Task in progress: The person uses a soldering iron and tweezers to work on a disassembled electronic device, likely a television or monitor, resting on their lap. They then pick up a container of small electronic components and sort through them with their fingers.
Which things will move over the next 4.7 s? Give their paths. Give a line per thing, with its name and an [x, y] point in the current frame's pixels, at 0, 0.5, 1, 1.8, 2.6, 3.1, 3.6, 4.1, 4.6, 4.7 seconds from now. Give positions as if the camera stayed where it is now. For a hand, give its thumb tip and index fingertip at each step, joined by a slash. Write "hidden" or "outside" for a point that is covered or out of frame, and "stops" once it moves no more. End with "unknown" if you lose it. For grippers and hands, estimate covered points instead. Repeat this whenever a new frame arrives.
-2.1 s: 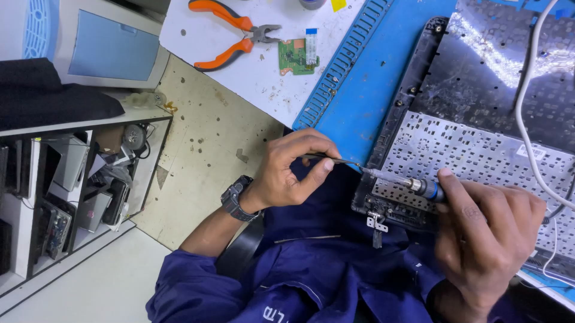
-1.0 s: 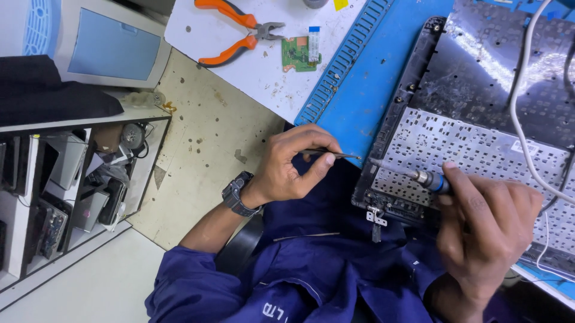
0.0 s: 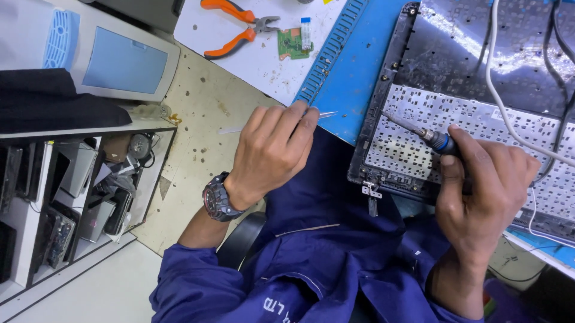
soldering iron with blue and black handle: [443, 143] [443, 144] [443, 142] [443, 141] [443, 141] [421, 138] outside outside outside outside
long metal tweezers: [280, 123] [313, 120] [310, 112] [306, 112] [289, 113] [278, 147] [280, 156] [274, 156] stops
left hand: [308, 116]/[313, 113] [335, 114]/[346, 116] [330, 109]/[341, 110] [324, 109]/[337, 109] [321, 109]/[329, 108] [319, 127]/[312, 130] [309, 129]/[307, 131] [299, 133]/[300, 131] stops
right hand: [447, 153]/[452, 130] [447, 153]/[451, 131] [449, 152]/[452, 130] [445, 150]/[451, 130] [446, 151]/[452, 129] [443, 144]/[438, 117] outside outside outside outside

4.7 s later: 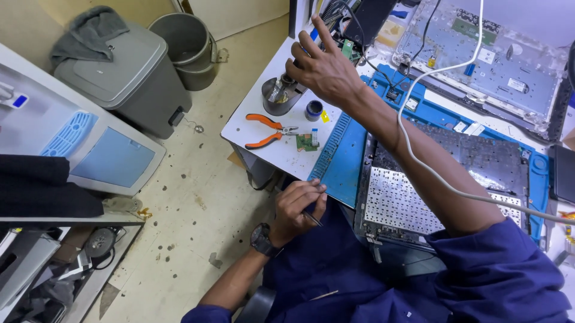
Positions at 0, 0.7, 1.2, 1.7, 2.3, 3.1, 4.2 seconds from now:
long metal tweezers: [304, 212] [320, 209] [403, 211] [393, 198] [389, 197] [385, 194] [488, 247]
left hand: [325, 194]/[326, 193] [302, 200]/[341, 187] [367, 218]/[353, 165] [353, 202]/[340, 157] [354, 202]/[339, 157] [352, 202]/[343, 178] [398, 225]/[391, 200]
right hand: [307, 69]/[292, 60] [340, 220]/[333, 200] [399, 217]/[390, 204] [387, 199]/[380, 191] [383, 200]/[376, 190] [379, 198]/[374, 188] [480, 244]/[475, 237]

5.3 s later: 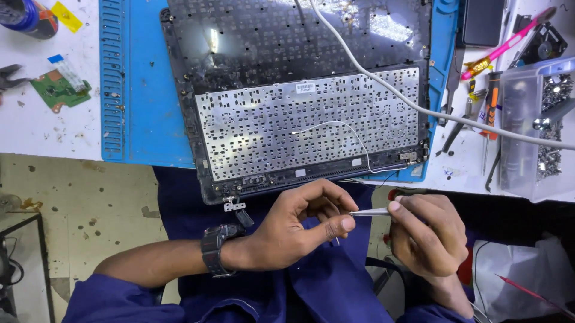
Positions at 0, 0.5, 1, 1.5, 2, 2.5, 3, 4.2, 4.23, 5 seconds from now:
long metal tweezers: [400, 212] [399, 215] [400, 219] [400, 222] [402, 221] [403, 221] [410, 220] [341, 158] [338, 154] [332, 140]
tiny brass threaded insert: [350, 214] [348, 213] [347, 216] [347, 218] [349, 219] [352, 220] [350, 219] hidden hidden [269, 141]
left hand: [353, 223]/[354, 209] [352, 219]/[349, 210] [352, 224]/[350, 213] [352, 226]/[349, 214] [350, 229]/[351, 218] [347, 223]/[347, 218] [347, 222]/[346, 216] [269, 148]/[264, 149] [269, 148]/[264, 148] [268, 141]/[263, 140]
right hand: [404, 202]/[395, 206] [400, 206]/[393, 212] [395, 211]/[395, 217] [394, 214]/[396, 221] [398, 216]/[399, 217] [399, 219]/[400, 215] [404, 223]/[403, 212] [314, 154]/[311, 146] [312, 153]/[309, 145] [297, 148]/[293, 134]

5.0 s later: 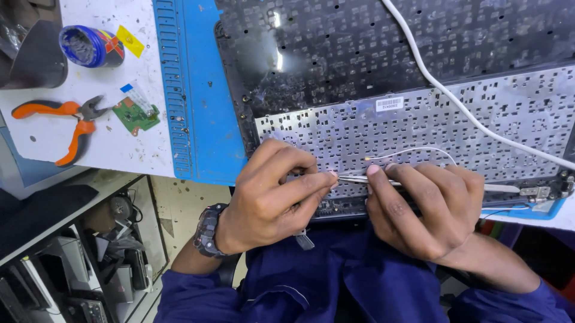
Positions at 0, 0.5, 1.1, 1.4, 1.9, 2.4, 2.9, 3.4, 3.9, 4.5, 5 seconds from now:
long metal tweezers: [422, 184] [424, 186] [423, 191] [425, 201] outside outside outside outside outside outside outside
tiny brass threaded insert: [337, 178] [338, 180] [337, 185] [333, 201] outside outside outside outside outside outside outside
left hand: [336, 180]/[330, 179] [337, 179]/[331, 177] [335, 178]/[331, 179] [329, 198]/[325, 201] outside outside outside outside outside outside outside
right hand: [372, 186]/[369, 168] [370, 189]/[370, 170] [370, 188]/[370, 177] [379, 195]/[374, 186] outside outside outside outside outside outside outside

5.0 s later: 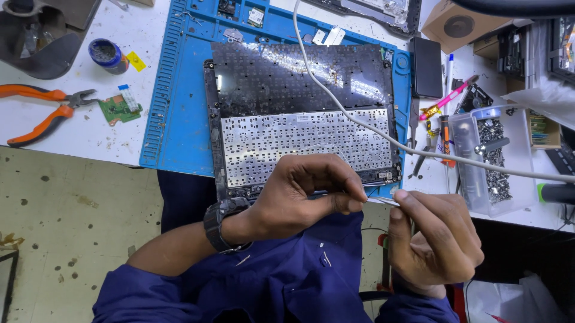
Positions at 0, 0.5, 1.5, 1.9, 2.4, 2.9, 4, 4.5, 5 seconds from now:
long metal tweezers: [409, 207] [481, 290] [369, 217] [377, 219] [379, 219] [384, 218] [379, 225] stops
tiny brass threaded insert: [365, 201] [351, 192] [331, 179] [328, 181] [329, 181] [331, 184] stops
left hand: [363, 204]/[360, 198] [391, 207]/[388, 188] [325, 180]/[322, 173] [326, 181]/[323, 174] [327, 181]/[327, 177] [329, 184]/[329, 179] [328, 187]/[327, 182] stops
right hand: [398, 204]/[402, 198] [500, 291]/[574, 284] [349, 209]/[351, 200] [353, 208]/[379, 209] [354, 205]/[380, 206] [360, 207]/[381, 207] [349, 213]/[370, 208] [357, 213]/[380, 211] [357, 213]/[372, 209]

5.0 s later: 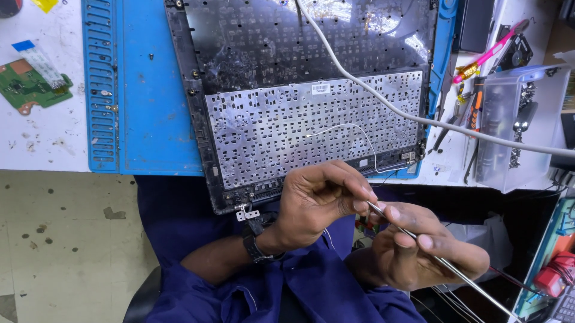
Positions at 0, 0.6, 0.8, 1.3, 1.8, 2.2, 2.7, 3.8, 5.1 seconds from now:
long metal tweezers: [437, 258] [442, 252] [439, 255] [440, 253] [441, 260] [418, 272] [440, 268] [435, 263] [428, 266]
left hand: [368, 204]/[365, 194] [370, 208]/[367, 198] [370, 209]/[365, 198] [370, 213]/[367, 199] [371, 212]/[365, 201] [369, 211]/[365, 198] [368, 207]/[369, 193] [369, 201]/[368, 186] [367, 199]/[353, 185]
right hand: [403, 237]/[424, 236] [411, 235]/[436, 234] [408, 242]/[434, 240] [411, 243]/[438, 236] [405, 239]/[427, 238] [390, 247]/[417, 261] [401, 242]/[431, 247] [401, 243]/[430, 247] [396, 248]/[427, 252]

